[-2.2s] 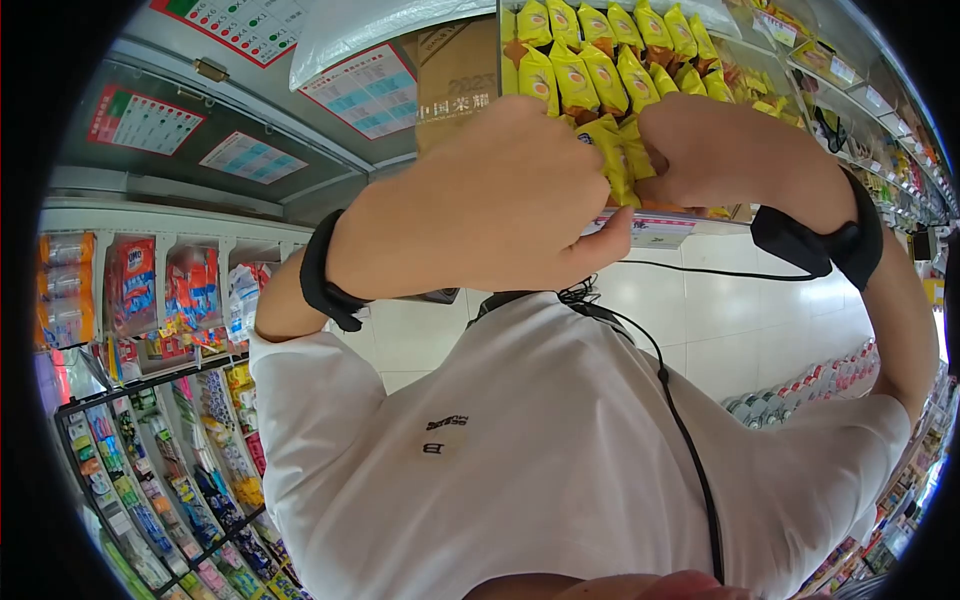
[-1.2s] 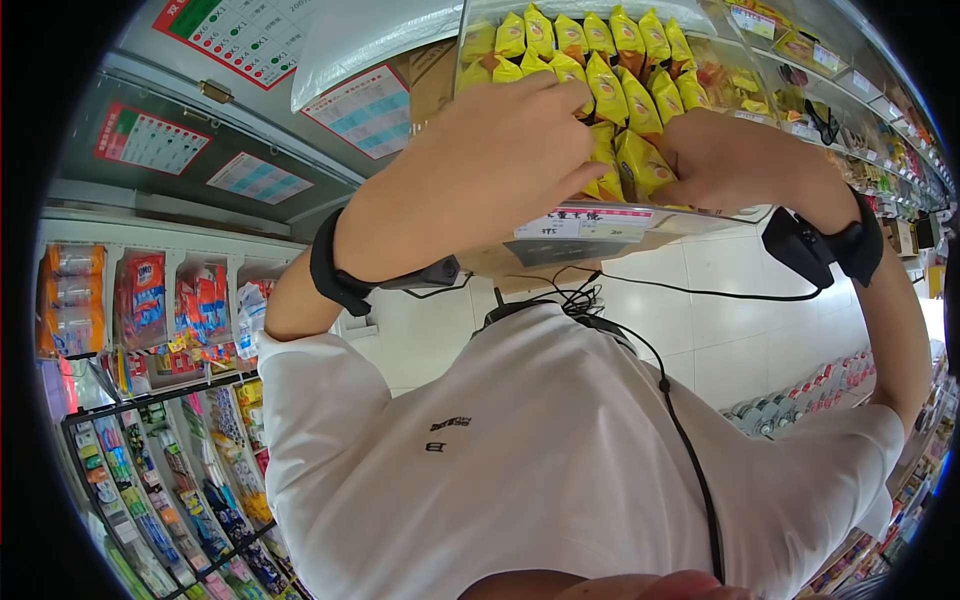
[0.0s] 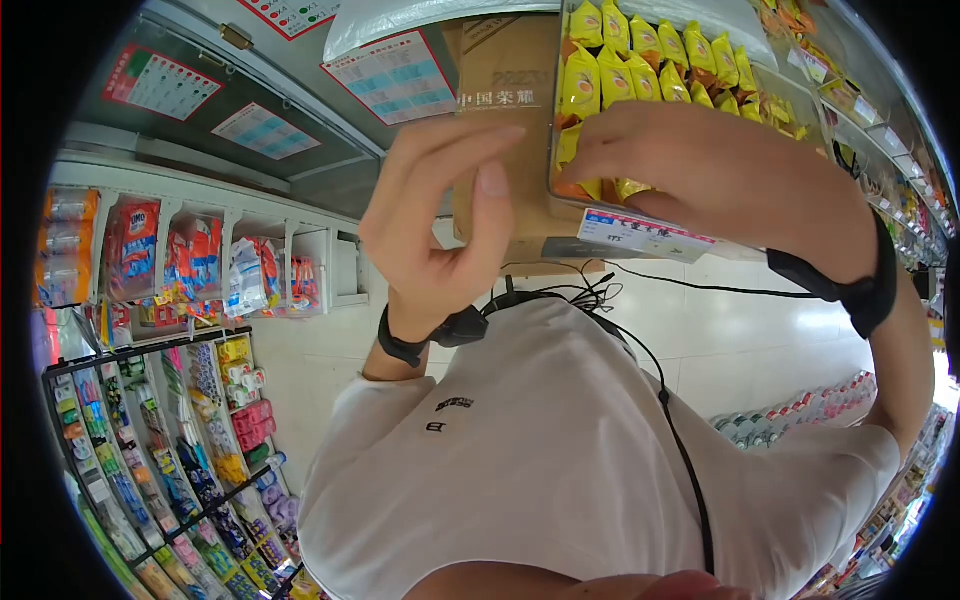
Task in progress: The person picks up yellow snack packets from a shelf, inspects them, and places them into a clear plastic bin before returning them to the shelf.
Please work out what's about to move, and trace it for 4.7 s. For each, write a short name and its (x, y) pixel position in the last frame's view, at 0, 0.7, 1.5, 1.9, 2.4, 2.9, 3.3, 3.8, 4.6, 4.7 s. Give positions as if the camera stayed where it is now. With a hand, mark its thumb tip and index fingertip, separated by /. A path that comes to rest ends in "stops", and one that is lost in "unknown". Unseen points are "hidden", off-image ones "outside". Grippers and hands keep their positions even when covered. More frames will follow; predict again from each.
yellow snack packet: (666, 180) (666, 180) (666, 180) (666, 180) (657, 148) (648, 153) (649, 153) (676, 173) stops
yellow snack packet: hidden hidden (699, 196) (699, 196) (692, 185) (686, 176) (684, 176) (703, 179) stops
yellow snack packet: (630, 186) (603, 174) (625, 162) (617, 148) (615, 137) (613, 139) (614, 136) (648, 167) stops
left hand: (490, 160)/(505, 130) (571, 202)/(545, 126) (616, 244)/(596, 201) (633, 249)/(617, 198) (649, 245)/(632, 198) (640, 246)/(632, 199) (644, 246)/(637, 192) (731, 252)/(687, 225) (801, 215)/(776, 218) (796, 219)/(779, 212)
right hand: (636, 205)/(598, 187) (598, 174)/(591, 166) (634, 158)/(624, 139) (686, 141)/(710, 147) (669, 200)/(692, 214) (696, 194)/(717, 205) (697, 187)/(711, 192) (846, 405)/(848, 394) (881, 213)/(874, 203) (871, 127)/(863, 117)

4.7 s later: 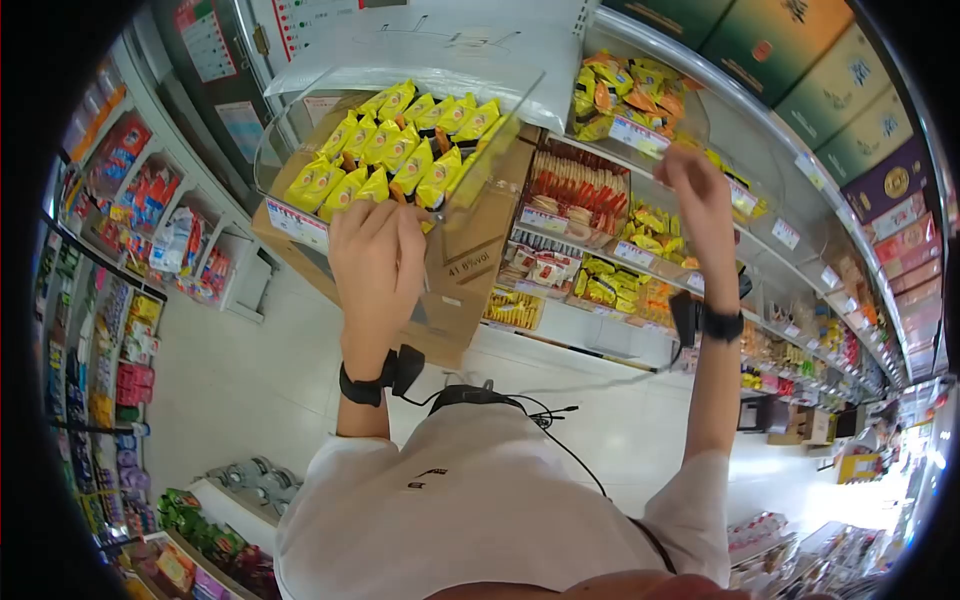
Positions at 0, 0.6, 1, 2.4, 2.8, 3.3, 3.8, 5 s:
yellow snack packet: hidden (631, 85) (652, 180) (601, 213) (616, 203) (645, 197) (638, 242) (464, 193)
yellow snack packet: hidden hidden hidden (639, 186) (632, 206) (653, 202) (662, 252) (476, 256)
left hand: (412, 213)/(418, 219) (567, 304)/(562, 312) (653, 199)/(629, 168) (597, 188)/(600, 187) (651, 208)/(618, 182) (671, 222)/(636, 176) (676, 265)/(657, 208) (370, 259)/(363, 208)
right hand: (668, 164)/(662, 158) (633, 101)/(641, 98) (674, 206)/(671, 169) (660, 190)/(639, 169) (668, 216)/(672, 160) (674, 209)/(666, 178) (671, 267)/(655, 230) (484, 310)/(542, 171)

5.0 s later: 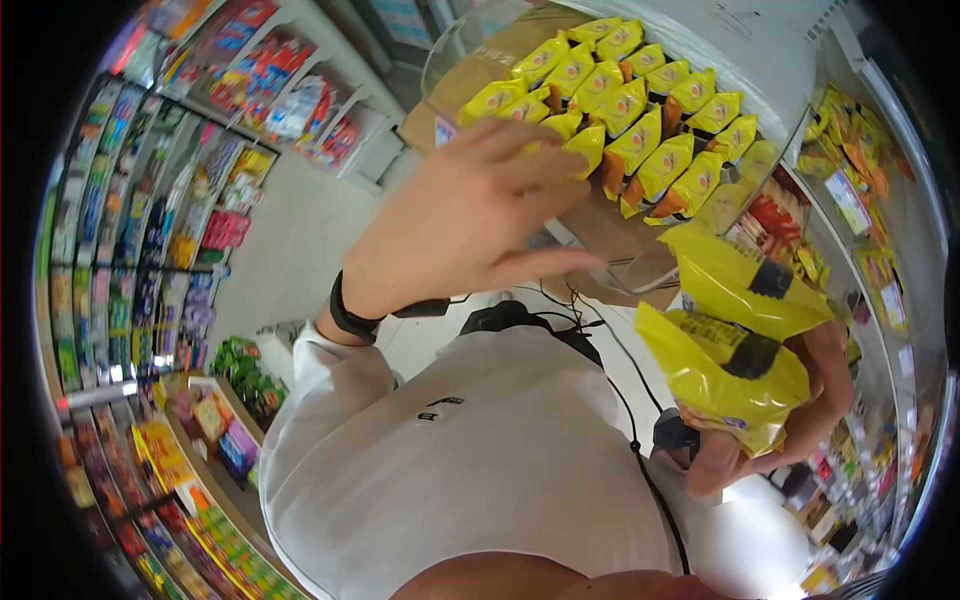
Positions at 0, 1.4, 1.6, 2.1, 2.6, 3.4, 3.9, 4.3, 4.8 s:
yellow snack packet: (742, 285) (588, 157) (594, 158) (600, 158) (619, 191) (610, 200) (603, 182) (610, 177) (608, 174)
yellow snack packet: (723, 375) (616, 178) (601, 183) (610, 186) (648, 221) (638, 229) (628, 220) (639, 202) (641, 196)
yellow snack packet: hidden hidden hidden hidden hidden (855, 136) (860, 142) (801, 247) (683, 246)
left hand: (574, 264)/(583, 195) (546, 228)/(539, 184) (545, 238)/(570, 190) (551, 236)/(588, 191) (573, 277)/(634, 244) (599, 289)/(637, 241) (587, 282)/(619, 230) (582, 254)/(603, 226) (580, 243)/(600, 225)
right hand: (705, 447)/(826, 319) (558, 213)/(572, 222) (597, 185)/(619, 206) (578, 219)/(616, 184) (625, 356)/(619, 263) (855, 146)/(866, 153) (858, 156)/(874, 136) (773, 265)/(836, 202) (680, 250)/(682, 196)

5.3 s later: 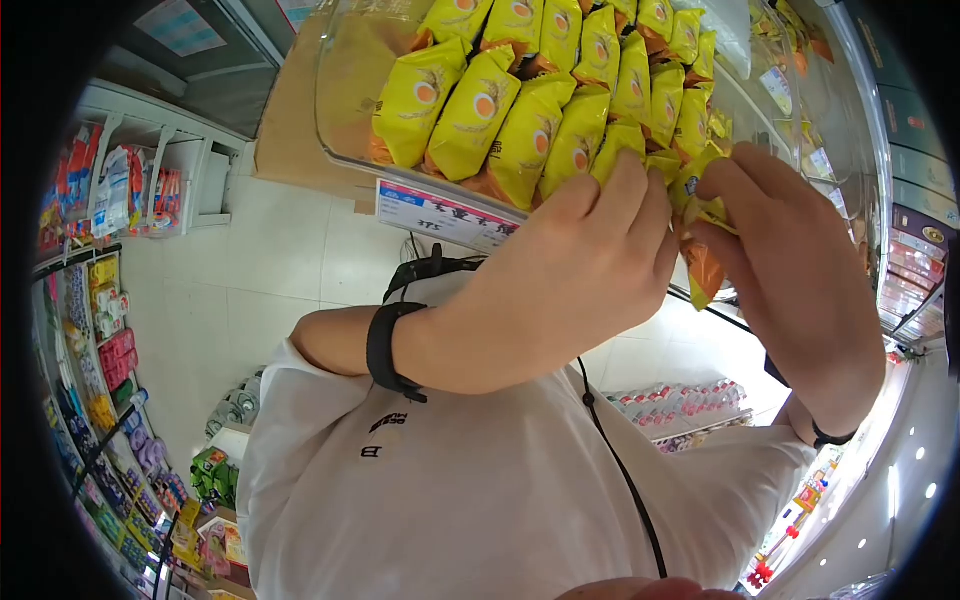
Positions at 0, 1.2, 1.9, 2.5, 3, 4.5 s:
yellow snack packet: (618, 150) (614, 176) stops
yellow snack packet: (660, 169) (653, 196) stops
yellow snack packet: (702, 222) (682, 200) (681, 197) (684, 222) stops
left hand: (624, 249)/(629, 216) (639, 330)/(653, 307) (642, 322)/(685, 291) (794, 531)/(812, 525) (781, 437)/(790, 432) (773, 32)/(771, 13)
right hand: (714, 234)/(724, 198) (711, 304)/(706, 287) (741, 355)/(740, 332) (753, 392)/(751, 387) (749, 377)/(747, 370) (814, 232)/(818, 228)

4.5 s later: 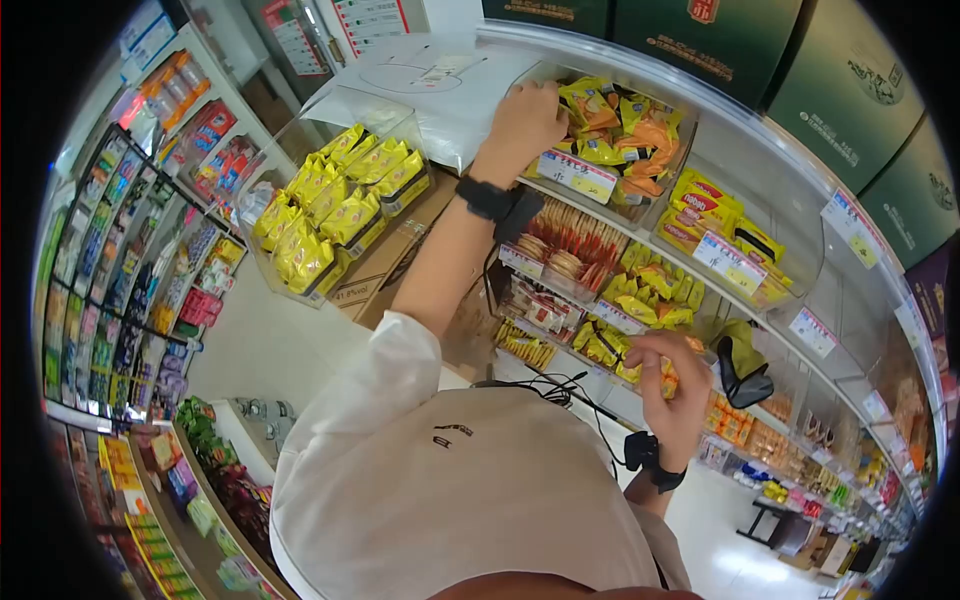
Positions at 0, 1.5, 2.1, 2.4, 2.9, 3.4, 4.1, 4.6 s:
yellow snack packet: (567, 114) (486, 225) (462, 227) (454, 219) (447, 228) (455, 267) (231, 328) (212, 268)
yellow snack packet: hidden (565, 143) (455, 240) (440, 247) (443, 245) (459, 292) (233, 354) (215, 280)
yellow snack packet: hidden hidden hidden (573, 129) (567, 141) (490, 268) (277, 339) (203, 308)
left hand: (558, 114)/(550, 95) (465, 202)/(492, 205) (465, 243)/(465, 210) (456, 260)/(441, 225) (419, 228)/(437, 218) (442, 265)/(463, 245) (217, 349)/(241, 324) (202, 271)/(225, 250)
right hand: (646, 354)/(638, 341) (585, 183)/(566, 127) (557, 134)/(544, 107) (569, 148)/(565, 134) (596, 151)/(604, 133) (490, 326)/(487, 284) (267, 368)/(294, 296) (210, 334)/(199, 283)

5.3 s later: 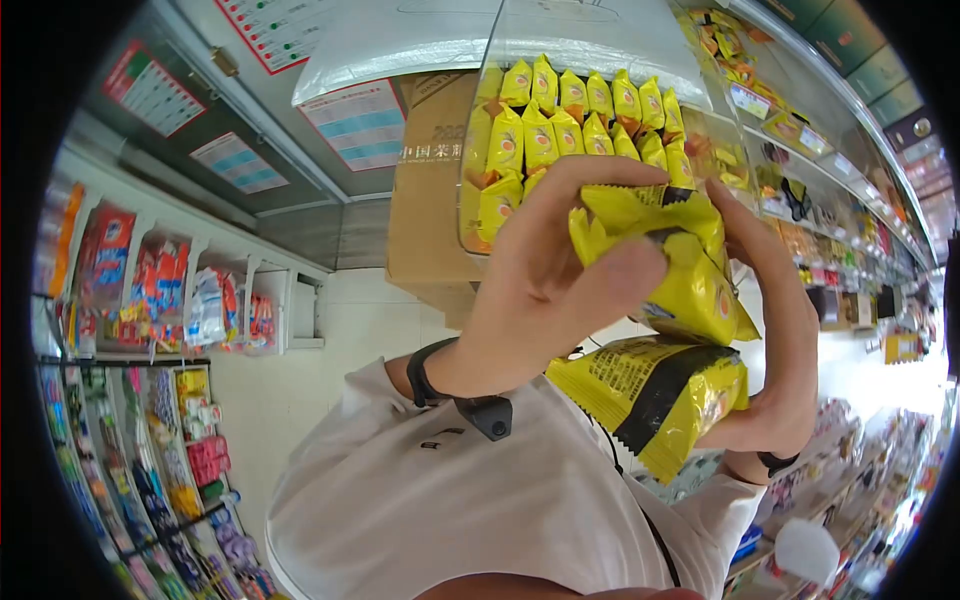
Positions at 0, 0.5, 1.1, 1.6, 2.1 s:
yellow snack packet: (645, 222) (603, 63) (545, 52) (526, 51) (528, 60)
yellow snack packet: (675, 277) (620, 84) (556, 72) (550, 77) (550, 82)
yellow snack packet: (653, 393) (642, 115) (578, 92) (581, 97) hidden
left hand: (664, 261)/(655, 165) (403, 176)/(457, 82) (342, 260)/(369, 181) (381, 266)/(412, 205) (406, 265)/(427, 209)
right hand: (661, 403)/(712, 198) (582, 96)/(658, 64) (512, 34)/(570, 23) (511, 56)/(542, 34) (507, 72)/(537, 23)

